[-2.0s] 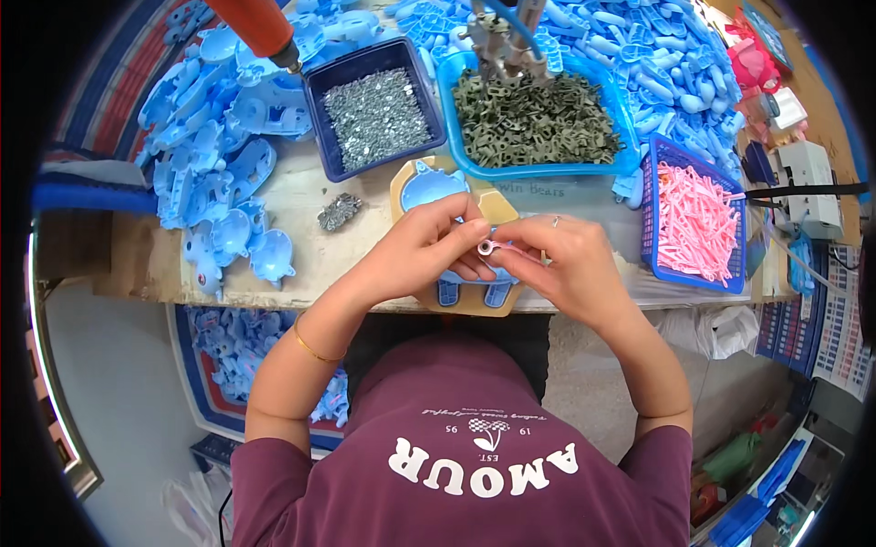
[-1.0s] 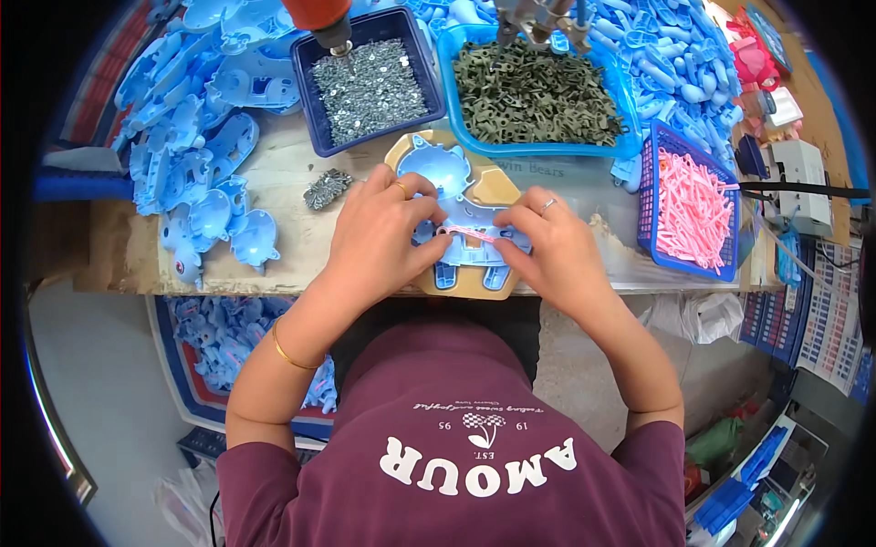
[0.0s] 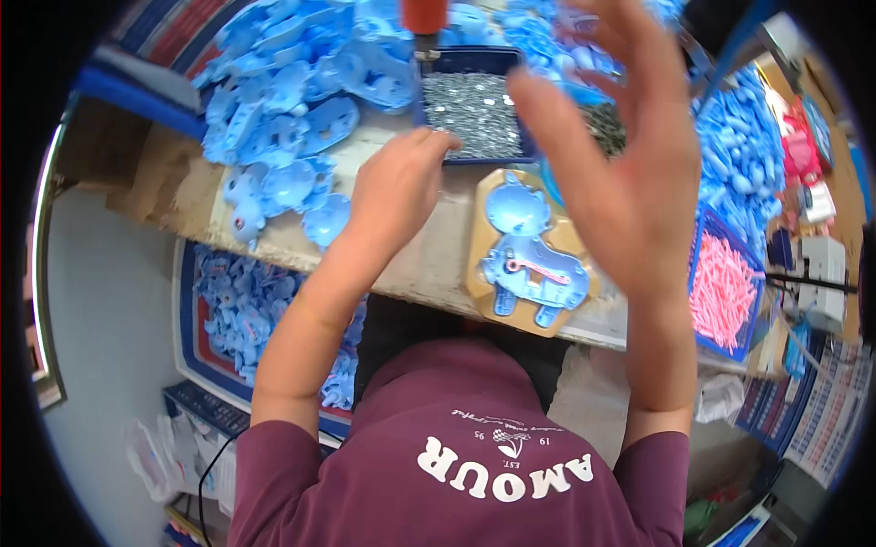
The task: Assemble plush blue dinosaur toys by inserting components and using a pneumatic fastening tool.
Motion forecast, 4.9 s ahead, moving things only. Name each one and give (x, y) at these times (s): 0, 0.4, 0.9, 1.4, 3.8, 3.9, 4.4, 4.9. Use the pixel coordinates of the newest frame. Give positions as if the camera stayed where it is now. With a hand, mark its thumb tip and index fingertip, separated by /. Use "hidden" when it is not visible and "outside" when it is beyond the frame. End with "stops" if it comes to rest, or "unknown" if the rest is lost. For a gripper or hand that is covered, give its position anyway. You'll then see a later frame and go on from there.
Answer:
blue toy leg piece: (504, 301) (504, 301) (504, 301) (504, 301) (504, 301) (504, 301) (504, 301) (490, 317)
orange electric screwdriver: (424, 16) outside (645, 60) (707, 161) (659, 195) (659, 182) (441, 23) (441, 23)
black pneumatic fastening tool: (659, 105) (659, 105) (659, 105) (659, 105) (659, 105) (659, 105) (678, 33) (718, 156)
left hand: (446, 165)/(454, 151) (489, 145)/(488, 138) (509, 135)/(505, 122) (544, 258)/(536, 246) (539, 291)/(547, 266) (537, 289)/(546, 263) (501, 304)/(521, 280) (506, 301)/(528, 277)
right hand: (522, 90)/(562, 5) outside (599, 64)/(606, 13) (609, 183)/(603, 126) (597, 219)/(613, 184) (594, 218)/(610, 176) unknown

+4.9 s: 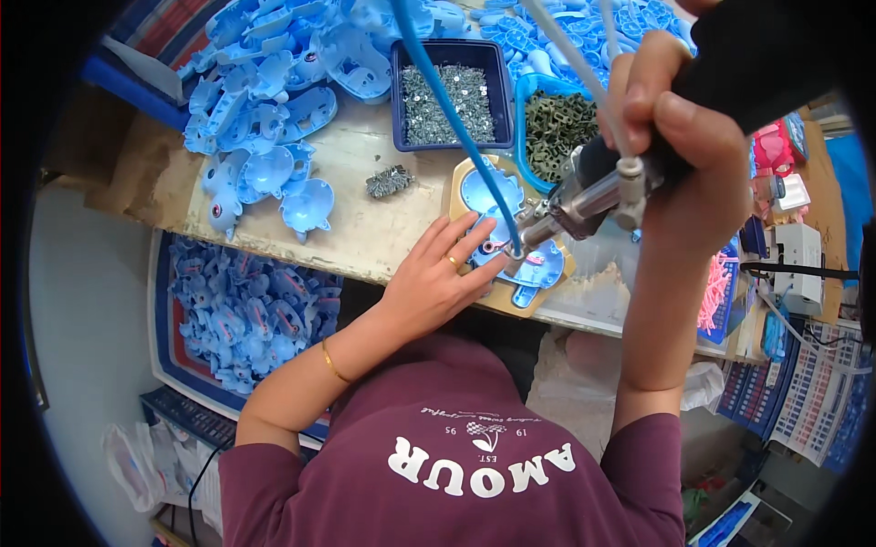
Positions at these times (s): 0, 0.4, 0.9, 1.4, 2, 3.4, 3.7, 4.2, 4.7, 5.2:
blue dinosaur body shell: (506, 232) (506, 232) (483, 266) hidden hidden hidden hidden hidden hidden hidden
pink plastic lever: (509, 252) (509, 252) (489, 285) hidden hidden hidden hidden hidden hidden hidden
blue toy leg piece: (469, 298) (457, 312) (440, 330) hidden hidden hidden hidden hidden hidden hidden
blue toy leg piece: (524, 295) (524, 295) (504, 341) hidden hidden hidden hidden hidden hidden hidden
black pneumatic fastening tool: (684, 130) (665, 148) (690, 63) (658, 23) stops
blue dinosaur body shell: (307, 196) (307, 196) (307, 196) (307, 196) (307, 196) (307, 196) (307, 196) (249, 179) (527, 210) (506, 236)
blue toy leg piece: hidden hidden hidden hidden hidden (481, 253) (485, 277) stops
left hand: (480, 285)/(501, 259) (482, 284)/(499, 260) (436, 314)/(441, 301) (362, 354)/(369, 300) (535, 308)/(565, 283) (477, 301)/(494, 280) (392, 248)/(396, 223) (184, 208)/(202, 178) (386, 217)/(389, 163) (500, 280)/(521, 227)
right hand: (675, 82)/(652, 18) (612, 132)/(643, 44) unknown

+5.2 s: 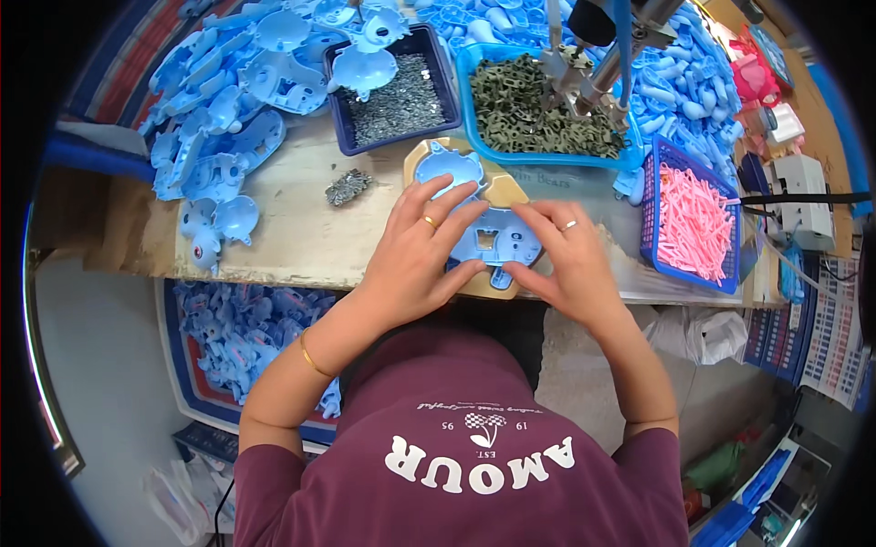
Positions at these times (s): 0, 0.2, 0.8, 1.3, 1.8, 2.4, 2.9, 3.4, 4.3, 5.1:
pink plastic lever: hidden hidden hidden hidden hidden (676, 187) (515, 221) (480, 233) (464, 234) (463, 229)
small dark green clip: hidden hidden hidden (540, 132) (497, 228) (489, 220) (494, 225) (472, 236) hidden hidden
left hand: (474, 265)/(482, 207) (484, 264)/(495, 210) (485, 264)/(490, 230) (495, 247)/(501, 210) (499, 220)/(503, 215) (488, 204)/(496, 208) (492, 205)/(492, 216) (456, 199)/(462, 199) (442, 266)/(458, 239) (440, 262)/(455, 236)
right hand: (516, 265)/(520, 209) (514, 267)/(518, 208) (518, 188)/(525, 163) (537, 134)/(542, 152) (653, 196)/(650, 194) (661, 188)/(661, 189) (521, 233)/(525, 226) (490, 238)/(490, 224) (480, 242)/(480, 231) (488, 226)/(485, 205)

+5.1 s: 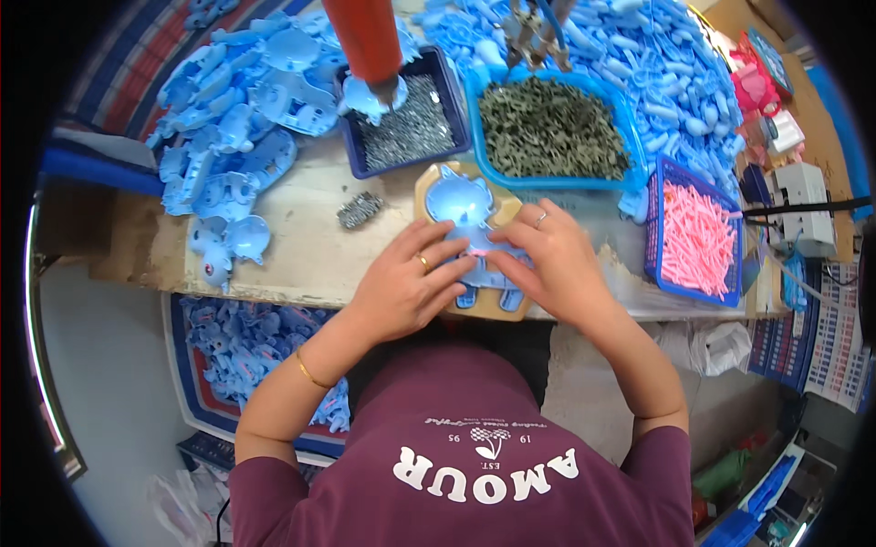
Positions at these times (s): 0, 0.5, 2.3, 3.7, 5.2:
orange electric screwdriver: (365, 38) outside (610, 162) (614, 162) (333, 22)
black pneumatic fastening tool: (537, 25) (537, 25) (537, 25) (537, 25) (564, 2)
left hand: (453, 284)/(467, 258) (424, 150)/(418, 115) (502, 281)/(507, 254) (506, 279)/(497, 260) (453, 272)/(453, 246)
right hand: (500, 249)/(497, 229) (211, 69)/outside (548, 197)/(538, 164) (543, 195)/(539, 168) unknown

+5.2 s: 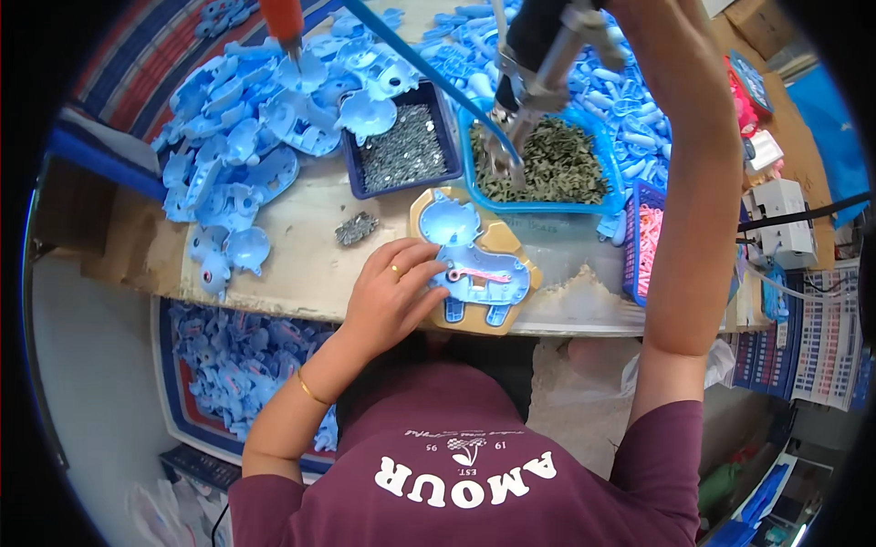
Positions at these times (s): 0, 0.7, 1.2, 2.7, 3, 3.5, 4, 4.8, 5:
black pneumatic fastening tool: (545, 41) (583, 141) (594, 154) (638, 177) (623, 172) (598, 132) (528, 38) stops
blue dinosaur body shell: (472, 260) (472, 260) (472, 260) (472, 260) (472, 260) (472, 260) (445, 274) hidden hidden
blue toy leg piece: (454, 309) (454, 309) (454, 309) (454, 309) (454, 309) (454, 309) (426, 339) hidden hidden
blue toy leg piece: (497, 315) (497, 315) (497, 315) (497, 315) (497, 315) (497, 315) (487, 338) hidden hidden
blue toy leg piece: hidden hidden hidden hidden hidden hidden hidden (614, 185) (563, 242)
left hand: (439, 290)/(439, 266) (446, 299)/(438, 271) (445, 286)/(441, 263) (440, 272)/(451, 263) (444, 238)/(441, 231) (364, 235)/(352, 234) (405, 322)/(406, 307) (496, 300)/(543, 275) (531, 277)/(584, 265)
right hand: outside (522, 126)/(514, 151) (587, 20)/outside (660, 125)/(699, 57) (654, 146)/(623, 123) (604, 5)/outside (699, 68)/(680, 49) (627, 157)/(620, 158) (562, 208)/(554, 208)

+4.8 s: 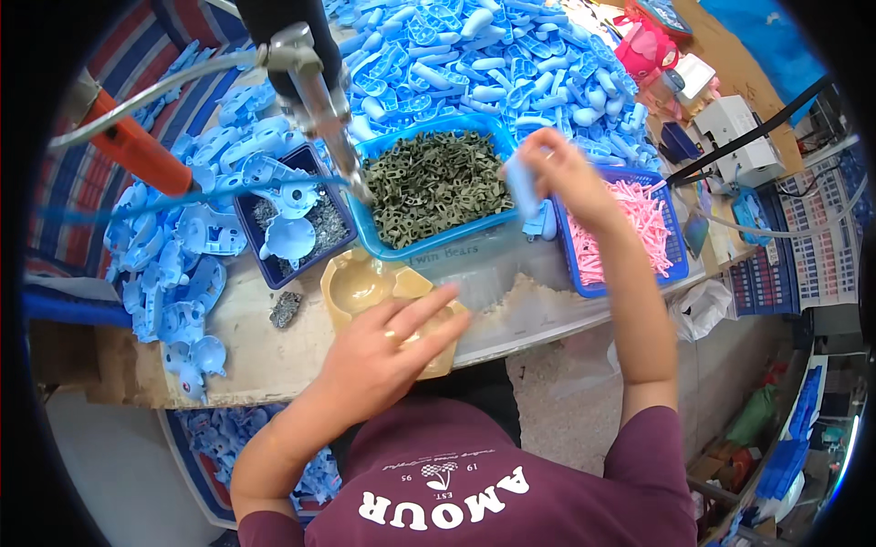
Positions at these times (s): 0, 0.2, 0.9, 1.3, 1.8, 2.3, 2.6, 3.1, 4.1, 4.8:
blue toy leg piece: (520, 185) (466, 274) (421, 338) (423, 341) (432, 356) stops
blue toy leg piece: hidden hidden hidden (423, 276) (387, 351) (380, 354) (385, 352) hidden hidden hidden
blue dinosaur body shell: hidden hidden hidden hidden hidden (199, 258) (225, 277) (393, 307) stops
left hand: (416, 351)/(449, 318) (449, 315)/(495, 290) (412, 370)/(430, 357) (420, 376)/(434, 359) (402, 401)/(403, 391) (204, 259)/(206, 247) (234, 334)/(235, 312) (402, 371)/(410, 347) (421, 351)/(409, 304) (419, 349)/(411, 300)
right hand: (524, 150)/(521, 152) (456, 238)/(455, 236) (557, 121)/(567, 116) (434, 267)/(427, 241) (390, 337)/(374, 319) (382, 336)/(373, 326) (405, 309)/(399, 299) (451, 334)/(434, 299) (483, 171)/(481, 153) (485, 164)/(480, 161)

